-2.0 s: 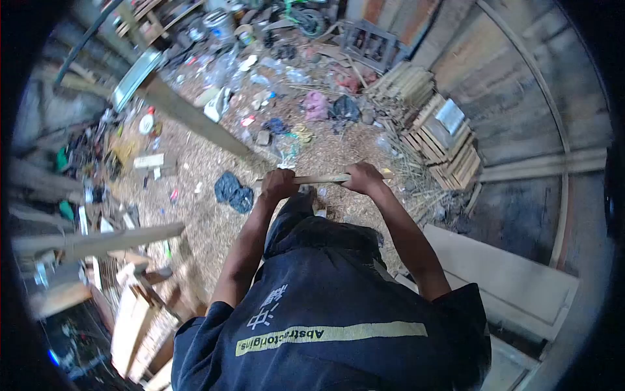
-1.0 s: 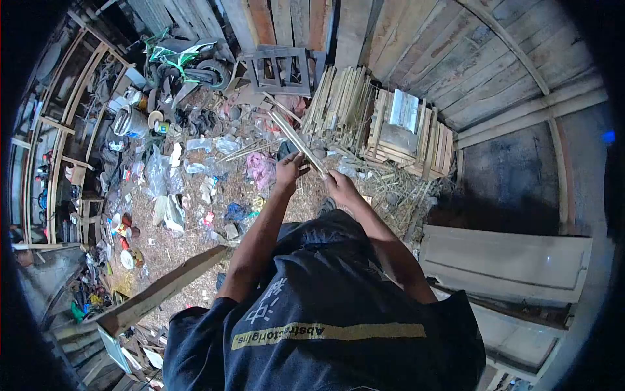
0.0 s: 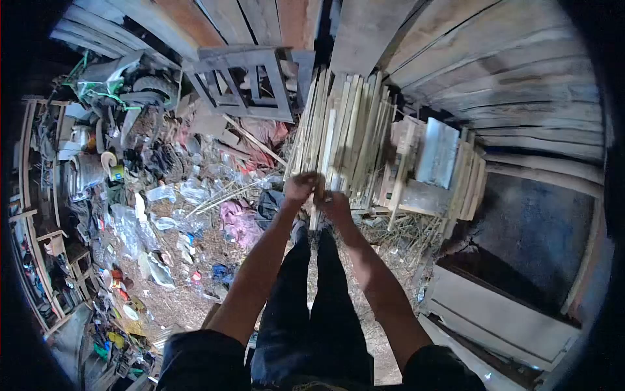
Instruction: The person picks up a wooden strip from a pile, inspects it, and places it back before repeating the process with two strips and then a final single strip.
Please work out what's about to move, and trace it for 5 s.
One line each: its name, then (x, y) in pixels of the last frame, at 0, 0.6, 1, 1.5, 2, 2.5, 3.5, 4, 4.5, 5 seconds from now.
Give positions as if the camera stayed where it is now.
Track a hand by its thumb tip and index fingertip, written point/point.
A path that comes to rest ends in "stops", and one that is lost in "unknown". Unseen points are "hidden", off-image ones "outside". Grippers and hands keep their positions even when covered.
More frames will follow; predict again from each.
pale wooden strip: (323, 168) (317, 151) hidden hidden hidden hidden hidden hidden hidden hidden
left hand: (314, 180)/(317, 174) (308, 149)/(310, 147) (268, 211)/(272, 216) (251, 380)/(255, 375) outside outside outside outside outside (301, 383)/(297, 383)
right hand: (313, 200)/(319, 198) (324, 151)/(330, 149) (326, 197)/(328, 193) (295, 360)/(299, 355) outside outside outside outside outside (282, 380)/(284, 381)

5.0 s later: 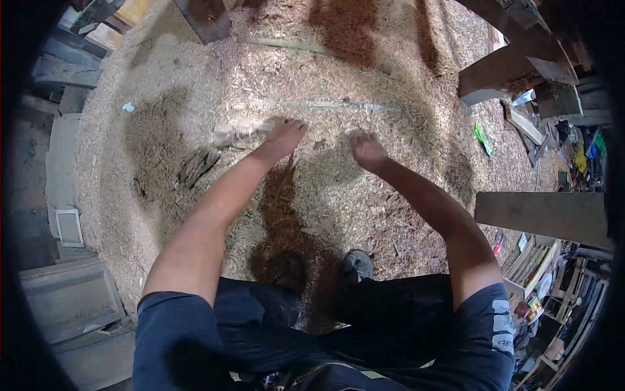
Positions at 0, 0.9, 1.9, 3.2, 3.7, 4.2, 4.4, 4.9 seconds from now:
pair of thin greenish wooden strips: (327, 105) (320, 109) (328, 66) hidden hidden hidden hidden hidden
left hand: (291, 137)/(305, 124) (291, 114)/(295, 100) (297, 64)/(302, 52) unknown
right hand: (357, 150)/(352, 135) (373, 115)/(373, 104) (376, 83)/(375, 72) unknown

